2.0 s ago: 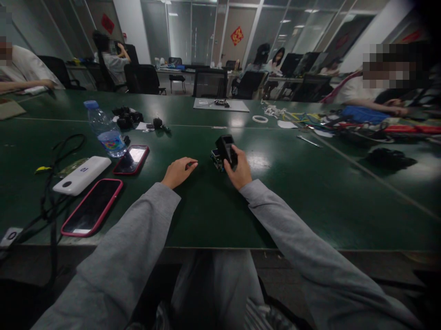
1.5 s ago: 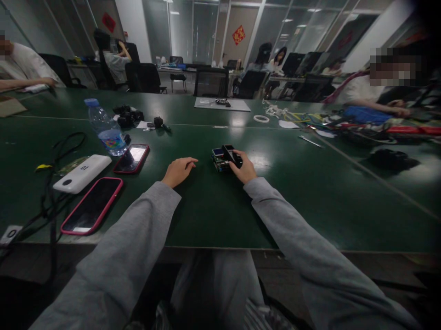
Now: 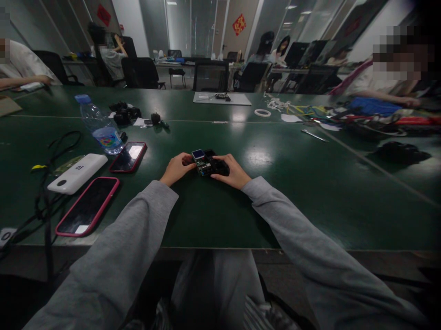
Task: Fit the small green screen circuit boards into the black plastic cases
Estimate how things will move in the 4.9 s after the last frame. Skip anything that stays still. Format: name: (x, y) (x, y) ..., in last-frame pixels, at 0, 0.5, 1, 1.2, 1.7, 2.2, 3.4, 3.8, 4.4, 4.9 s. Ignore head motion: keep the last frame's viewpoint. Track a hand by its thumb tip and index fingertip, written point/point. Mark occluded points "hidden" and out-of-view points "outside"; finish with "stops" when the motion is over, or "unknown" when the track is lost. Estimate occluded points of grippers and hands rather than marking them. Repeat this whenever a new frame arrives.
black plastic case: (218, 165) (217, 164) (215, 161) (215, 162) (215, 161) (215, 160) (215, 160) (217, 159) stops
right hand: (213, 177)/(214, 158) (213, 176)/(214, 157) (213, 174)/(216, 166) (213, 174)/(218, 167) (213, 172)/(218, 166) (213, 172)/(218, 166) (213, 171)/(218, 166) (216, 168)/(221, 156) (227, 157)/(225, 155) (228, 156)/(228, 156)

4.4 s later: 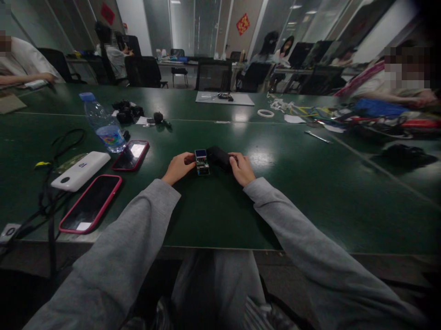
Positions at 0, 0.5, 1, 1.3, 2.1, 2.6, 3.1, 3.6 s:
green circuit board with small screen: (202, 162) (202, 162) (203, 163) (203, 163) (204, 164) (203, 167) (213, 160) (213, 162)
black plastic case: (219, 157) (221, 156) (223, 158) (222, 158) (321, 180) outside stops
right hand: (230, 157)/(228, 155) (231, 156)/(230, 156) (223, 162)/(229, 154) (221, 167)/(227, 153) unknown

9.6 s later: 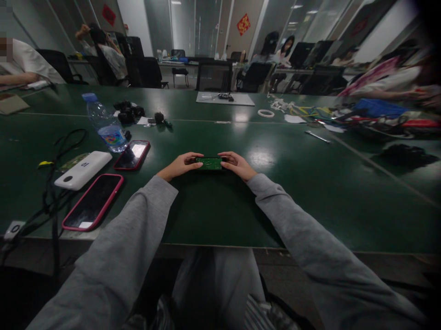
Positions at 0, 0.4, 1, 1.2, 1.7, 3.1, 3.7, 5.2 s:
left hand: (201, 165)/(204, 156) (199, 159)/(199, 151) stops

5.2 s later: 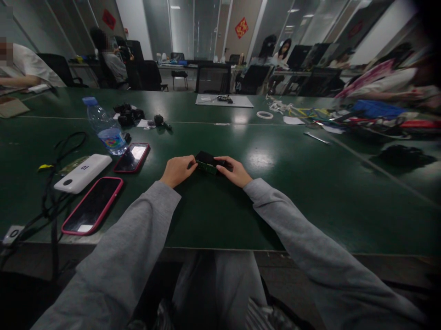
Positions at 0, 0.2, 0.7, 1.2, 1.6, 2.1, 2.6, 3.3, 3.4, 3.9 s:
black plastic case: (212, 160) (218, 158) (225, 155) (224, 155) (223, 155) (221, 155) (220, 154) (222, 155) (221, 156) (226, 155)
left hand: (197, 165)/(194, 166) (198, 166)/(194, 167) (198, 164)/(192, 159) stops
right hand: (218, 167)/(215, 159) (221, 163)/(219, 156) (227, 159)/(228, 153) (227, 160)/(227, 154) (227, 160)/(226, 154) (220, 171)/(218, 160) (223, 168)/(218, 162) (226, 165)/(225, 154) (225, 166)/(225, 155) (235, 155)/(233, 152)

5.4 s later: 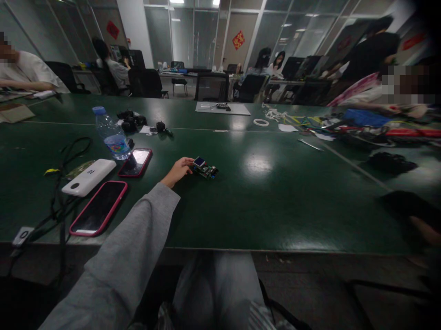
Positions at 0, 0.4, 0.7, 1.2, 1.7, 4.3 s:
green circuit board with small screen: (205, 168) (205, 168) (203, 168) (209, 167) (208, 167) (311, 168)
black plastic case: hidden (408, 210) (408, 210) (408, 210) (408, 210) (309, 172)

